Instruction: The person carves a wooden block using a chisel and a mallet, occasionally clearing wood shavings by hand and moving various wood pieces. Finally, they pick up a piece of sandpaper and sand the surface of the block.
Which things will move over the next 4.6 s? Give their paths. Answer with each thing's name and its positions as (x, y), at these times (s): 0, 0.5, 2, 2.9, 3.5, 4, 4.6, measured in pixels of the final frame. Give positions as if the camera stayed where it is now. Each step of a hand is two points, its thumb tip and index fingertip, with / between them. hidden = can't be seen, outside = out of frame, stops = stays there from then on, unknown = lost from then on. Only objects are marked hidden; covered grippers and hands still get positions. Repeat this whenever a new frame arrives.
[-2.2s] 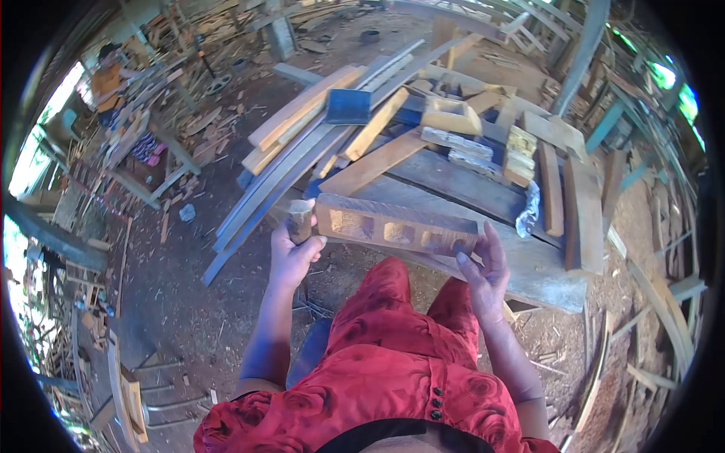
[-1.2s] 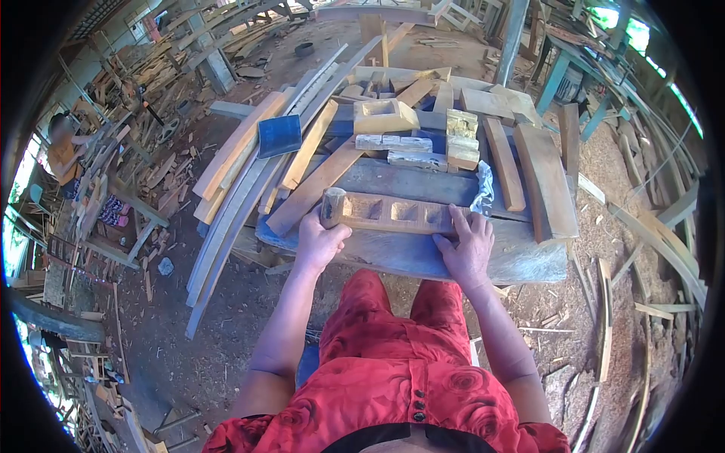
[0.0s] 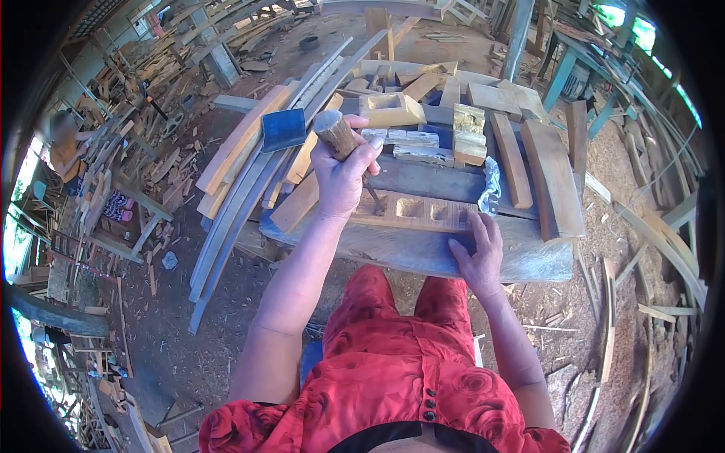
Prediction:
wooden-handled chisel: (349, 155) (353, 148) (401, 153) (347, 153) (347, 142) (400, 160) (272, 167)
yellowish shaped wooden mallet: (469, 135) (469, 135) (407, 110) (471, 133) (469, 133) (478, 53) (484, 122)
left hand: (377, 144)/(367, 122) (383, 148)/(373, 133) (419, 168)/(412, 151) (378, 152)/(362, 142) (375, 145)/(367, 134) (418, 178)/(417, 156) (286, 147)/(277, 140)
right hand: (456, 244)/(471, 212) (463, 218)/(487, 183) (457, 165)/(440, 109) (459, 161)/(475, 137) (462, 162)/(477, 140) (492, 104)/(494, 71) (474, 144)/(492, 126)

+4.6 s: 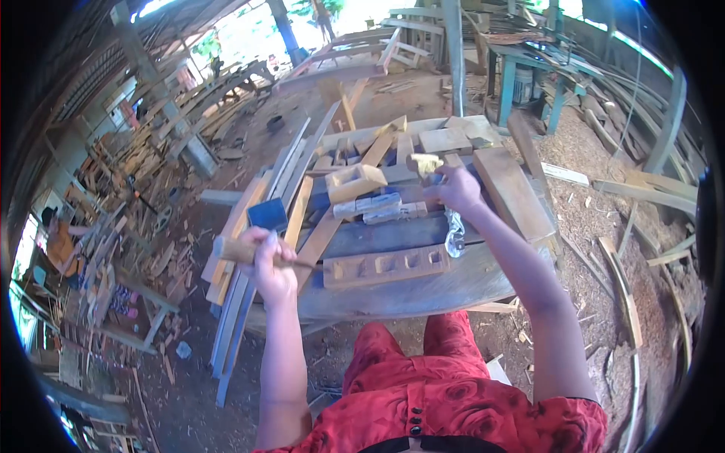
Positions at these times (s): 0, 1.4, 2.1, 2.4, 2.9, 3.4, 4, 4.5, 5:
wooden block with carved square recesses: (385, 266) (385, 266) (385, 266) (385, 266) (388, 270) (310, 323) (262, 334) (383, 291) (384, 286)
wooden-handled chisel: (263, 256) (474, 229) (471, 232) (469, 232) (471, 234) (468, 232) stops
yellowish shaped wooden mallet: (431, 170) (429, 188) stops
left hand: (270, 239)/(262, 235) (386, 290)/(384, 260) (378, 287)/(366, 271) (374, 290)/(363, 271) (366, 293)/(348, 258) (296, 366)/(288, 345) (255, 370)/(283, 353) (355, 319)/(337, 283) (357, 308)/(338, 272)
right hand: (425, 194)/(438, 171) (488, 257)/(491, 242) (482, 261)/(490, 243) stops

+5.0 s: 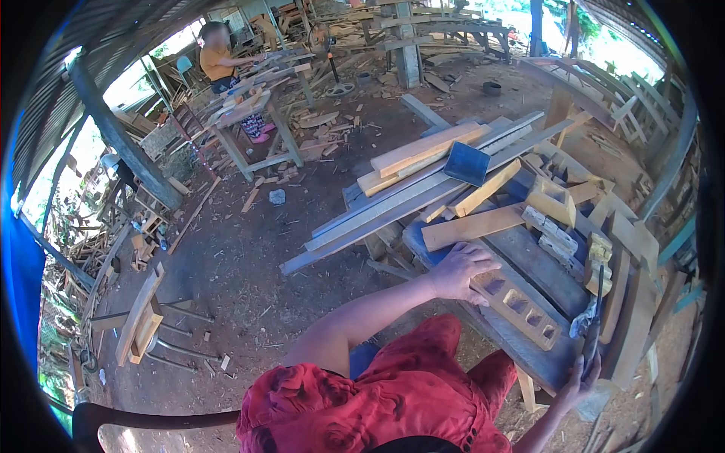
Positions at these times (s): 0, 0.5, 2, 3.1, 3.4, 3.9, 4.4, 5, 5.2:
wooden-handled chisel: (594, 325) (593, 324) (593, 327) (594, 327) (595, 327) (594, 329) (594, 328) (610, 335) (611, 334)
left hand: (484, 305)/(498, 264) (485, 303)/(499, 263) outside (487, 293)/(500, 252) (487, 293)/(501, 253) (489, 293)/(504, 253) (490, 290)/(502, 248) stops
right hand: (582, 357)/(595, 350) (580, 358)/(594, 350) (580, 355)/(595, 349) (577, 356)/(594, 349) (578, 357)/(594, 350) (576, 357)/(593, 351) (577, 357)/(593, 351) (605, 369)/(613, 361) (616, 373)/(624, 359)

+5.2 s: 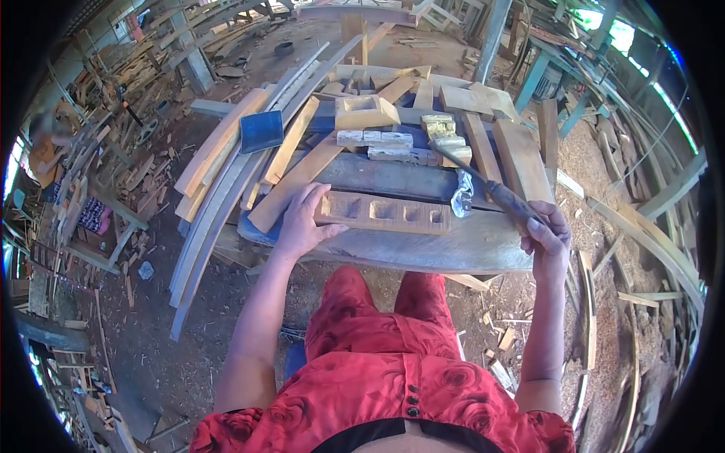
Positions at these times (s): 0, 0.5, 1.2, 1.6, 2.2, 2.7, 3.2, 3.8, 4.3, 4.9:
wooden-handled chisel: (498, 193) (451, 212) (439, 216) (418, 220) (408, 210) (410, 215) (409, 213) (399, 219) (396, 226) (404, 210)
right hand: (533, 222)/(533, 205) (481, 218)/(479, 200) (470, 228)/(472, 213) (443, 243)/(439, 241) (441, 225)/(432, 221) (446, 230)/(437, 232) (445, 228)/(435, 227) (434, 228)/(422, 229) (428, 245)/(422, 248) (438, 220)/(428, 218)

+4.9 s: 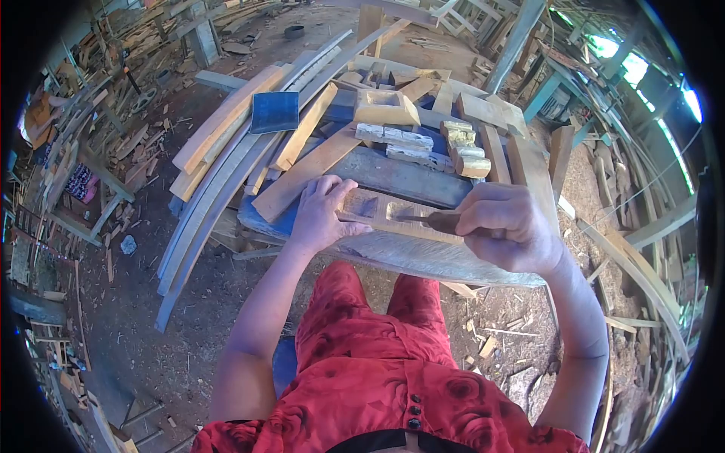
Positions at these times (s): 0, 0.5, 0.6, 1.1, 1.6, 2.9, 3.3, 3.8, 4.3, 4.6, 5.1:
wooden block with carved square recesses: (400, 215) (408, 220) (394, 221) (214, 284) (210, 271) (394, 229) (384, 223) stops
wooden-handled chisel: (444, 222) (454, 245) (469, 245) (459, 229) (460, 233) (502, 247) (449, 209) (424, 181) (423, 190) (407, 182) (410, 162)
left hand: (368, 231)/(353, 184) (365, 240)/(351, 193) (360, 250)/(338, 204) (202, 323)/(250, 310) (198, 309)/(241, 290) (389, 254)/(372, 193) (427, 226)/(421, 194) (410, 212)/(411, 202) (420, 211)/(418, 196) (427, 210)/(420, 177) (440, 173)/(435, 160)
right hand: (476, 235)/(470, 233) (486, 262)/(483, 255) (512, 267)/(512, 254) (508, 255)/(516, 237) (507, 257)/(513, 234) (527, 259)/(537, 244) (451, 204)/(464, 184) (415, 193)/(419, 152) (413, 194)/(437, 161) (396, 182)/(421, 155) (490, 137)/(502, 128)

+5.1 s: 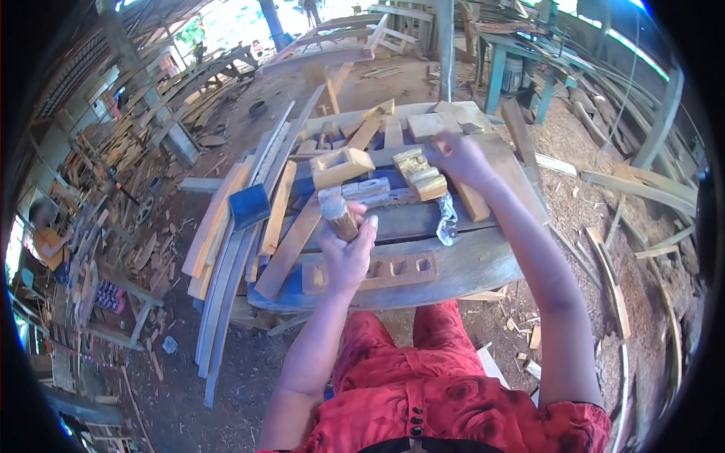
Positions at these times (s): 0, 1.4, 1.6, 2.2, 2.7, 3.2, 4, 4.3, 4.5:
wooden-handled chisel: (342, 223) (416, 230) (418, 231) (427, 238) (318, 232) (341, 222) (407, 221) (410, 224) (412, 227)
yellowish shaped wooden mallet: (419, 173) (532, 175) (505, 186) (559, 176) (448, 251) (438, 255) (546, 107) (471, 134) (474, 132)
left hand: (372, 221)/(362, 212) (421, 240)/(414, 224) (422, 242)/(413, 225) (429, 251)/(422, 230) (338, 217)/(331, 215) (373, 222)/(365, 221) (421, 227)/(412, 204) (420, 233)/(407, 223) (421, 235)/(410, 225)
right hand: (423, 159)/(436, 142) (504, 252)/(521, 185) (519, 246)/(531, 197) (532, 247)/(542, 200) (462, 287)/(470, 250) (450, 288)/(455, 258) (561, 200)/(566, 120) (515, 197)/(500, 135) (500, 195)/(491, 140)

